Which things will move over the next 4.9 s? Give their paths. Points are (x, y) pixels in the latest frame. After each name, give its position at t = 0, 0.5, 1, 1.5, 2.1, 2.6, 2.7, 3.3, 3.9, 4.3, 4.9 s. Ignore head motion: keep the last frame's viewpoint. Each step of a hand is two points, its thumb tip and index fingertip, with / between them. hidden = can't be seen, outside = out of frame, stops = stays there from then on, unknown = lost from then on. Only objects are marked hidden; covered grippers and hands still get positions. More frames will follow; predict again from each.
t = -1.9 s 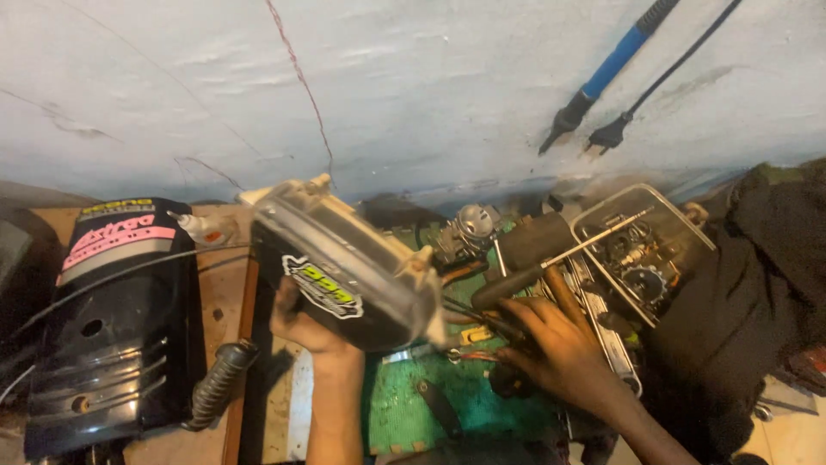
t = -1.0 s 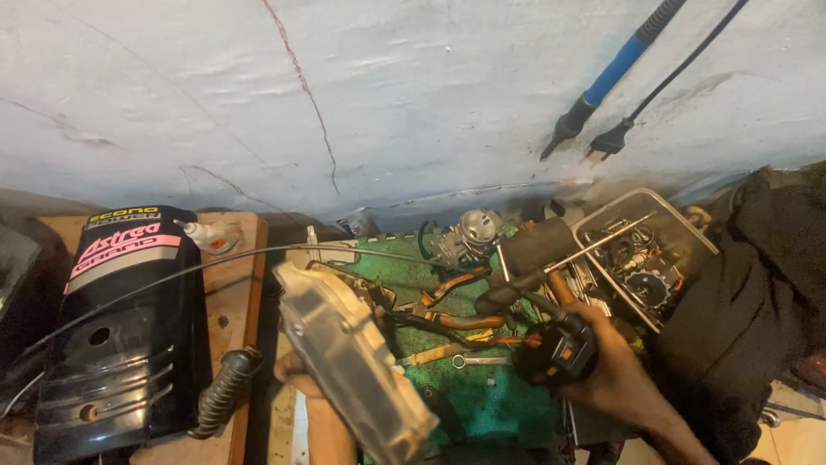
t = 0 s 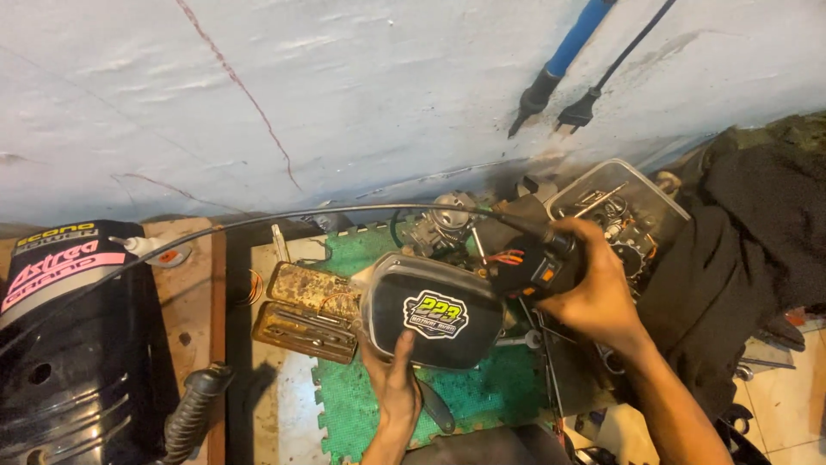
black headlight unit with 223 sticker: (434, 311) (462, 319) (474, 320) (468, 324) (463, 353) stops
black throttle grip with orange-button switch housing: (542, 266) (533, 259) (525, 255) (529, 262) (533, 269) (538, 278) stops
long black throttle cable: (239, 223) (237, 223) (238, 179) (221, 186) (183, 206) (212, 220) (214, 220) (205, 199) (206, 189) (288, 162) (210, 100)
left hand: (409, 334)/(373, 306) (449, 348)/(410, 316) (452, 348)/(422, 319) (414, 350)/(405, 345) (283, 260)/(281, 224) (309, 185)/(304, 180) (310, 188)/(306, 181) (84, 379)/outside outside outside outside
right hand: (529, 296)/(557, 223) (528, 289)/(551, 210) (521, 291)/(546, 214) (529, 299)/(545, 212) (246, 228)/(195, 209) (5, 380)/outside (8, 388)/(3, 366) (27, 329)/outside (94, 331)/outside (146, 286)/(32, 249) (254, 102)/(149, 63)

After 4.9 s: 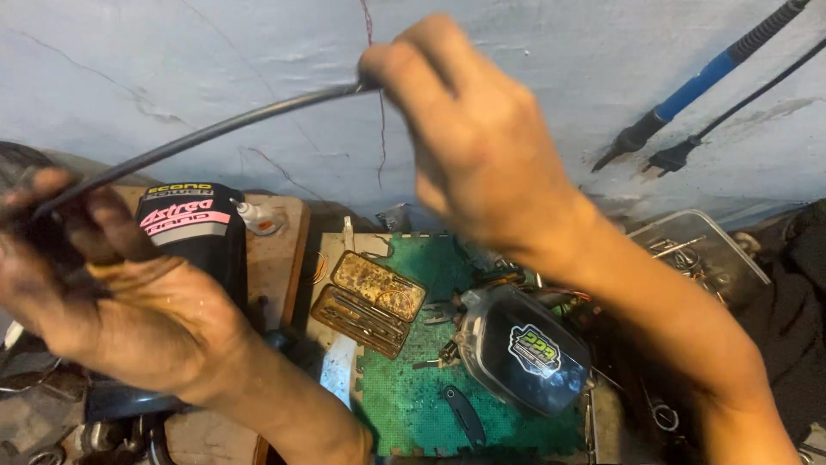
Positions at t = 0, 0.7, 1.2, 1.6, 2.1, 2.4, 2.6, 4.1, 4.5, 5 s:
long black throttle cable: (323, 96) (397, 89) (501, 72) (364, 175) (304, 176) (278, 168) (285, 160) (291, 199) (406, 223) (281, 206)
left hand: (27, 264)/(50, 230) (120, 118)/(21, 34) (266, 154)/(314, 105) (310, 186)/(318, 139) (419, 236)/(419, 188) (514, 326)/(516, 310) (530, 325)/(534, 303) (511, 296)/(511, 289) (498, 300)/(498, 287) (485, 300)/(483, 282)
right hand: (426, 103)/(375, 64) (464, 89)/(449, 51) (677, 139)/(692, 78) (683, 269)/(672, 228) (540, 302)/(526, 297) (515, 235)/(496, 244) (511, 224)/(494, 233) (533, 295)/(535, 280) (528, 281)/(528, 278) (511, 295)/(523, 282)

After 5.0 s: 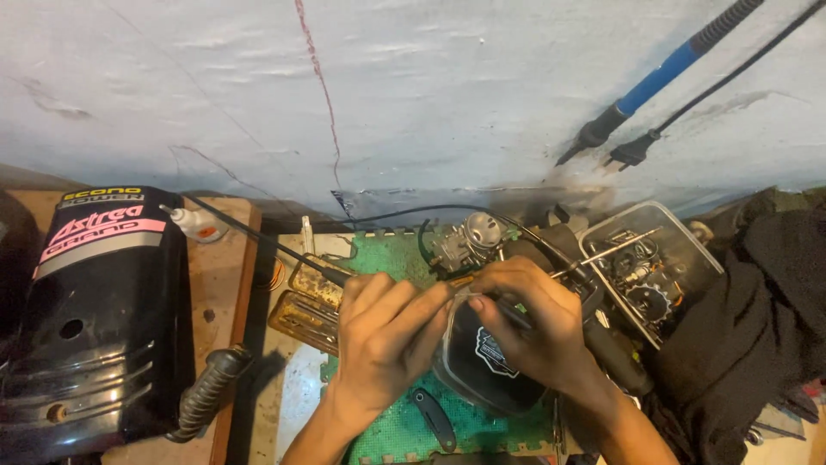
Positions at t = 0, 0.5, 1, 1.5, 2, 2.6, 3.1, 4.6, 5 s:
long black throttle cable: (206, 207) (193, 204) (185, 200) (167, 203) (197, 208) (226, 206) (227, 207) (215, 210) (217, 208)
left hand: (446, 306)/(444, 287) (453, 328)/(447, 308) (444, 353)/(436, 333) (433, 346)/(428, 331) (420, 283)/(416, 279) (448, 291)/(432, 273) (448, 289)/(451, 274) (453, 297)/(455, 284) (462, 302)/(462, 291)
right hand: (474, 298)/(486, 284) (473, 323)/(475, 307) (373, 243)/(367, 229) (344, 246)/(347, 243) (476, 268)/(476, 266) (474, 296)/(474, 293) (476, 300)/(478, 299) (468, 295)/(466, 283) (475, 288)/(473, 274)

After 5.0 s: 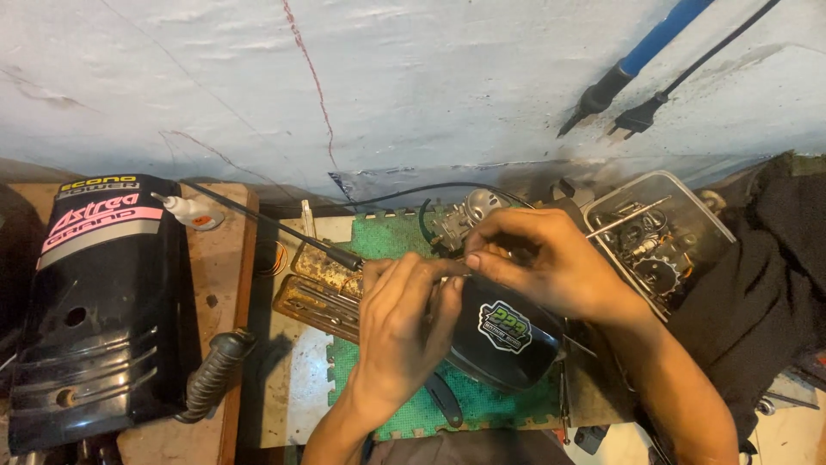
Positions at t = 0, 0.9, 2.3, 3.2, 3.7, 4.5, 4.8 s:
left hand: (458, 279)/(457, 268) (447, 271)/(444, 259) (449, 266)/(449, 250) (452, 268)/(449, 255) (459, 269)/(454, 255) (454, 259)/(449, 250) (450, 257)/(444, 245)

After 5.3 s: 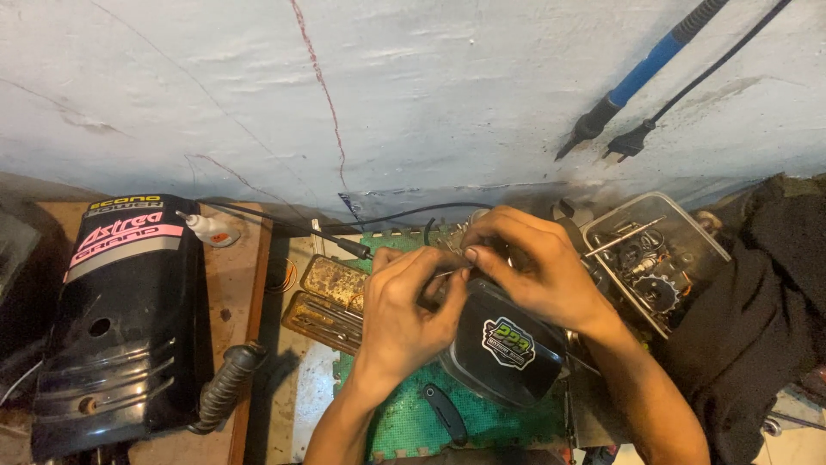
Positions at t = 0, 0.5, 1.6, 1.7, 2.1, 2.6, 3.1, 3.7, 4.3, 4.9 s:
left hand: (464, 273)/(461, 265) (454, 256)/(447, 246) (470, 288)/(466, 274) (469, 284)/(464, 271) (463, 287)/(461, 278) (462, 270)/(457, 261) (463, 281)/(459, 272) (456, 275)/(453, 266) (459, 285)/(460, 277) (453, 279)/(448, 272)
right hand: (473, 254)/(472, 238) (473, 269)/(474, 252) (477, 287)/(474, 275) (475, 290)/(473, 276) (479, 275)/(480, 261) (480, 291)/(483, 273) (476, 275)/(476, 258) (478, 293)/(482, 269) (476, 273)/(477, 255) (493, 293)/(473, 262)

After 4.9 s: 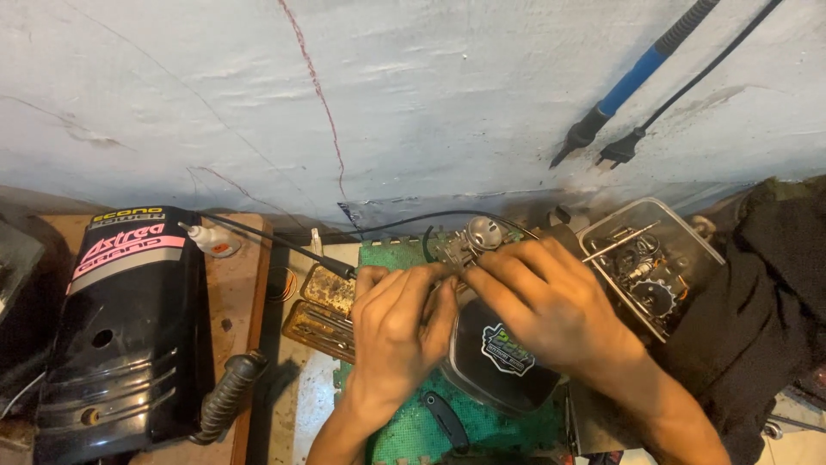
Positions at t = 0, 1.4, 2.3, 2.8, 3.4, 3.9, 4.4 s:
left hand: (452, 284)/(447, 277) (454, 290)/(452, 278) (469, 297)/(460, 284) (474, 307)/(477, 287) (470, 300)/(459, 289) (466, 309)/(468, 291) (468, 301)/(467, 284)
right hand: (492, 298)/(472, 267) (486, 298)/(473, 273) (479, 296)/(493, 280) (492, 289)/(493, 270) (495, 306)/(499, 298) (486, 295)/(485, 278) (506, 304)/(479, 272)

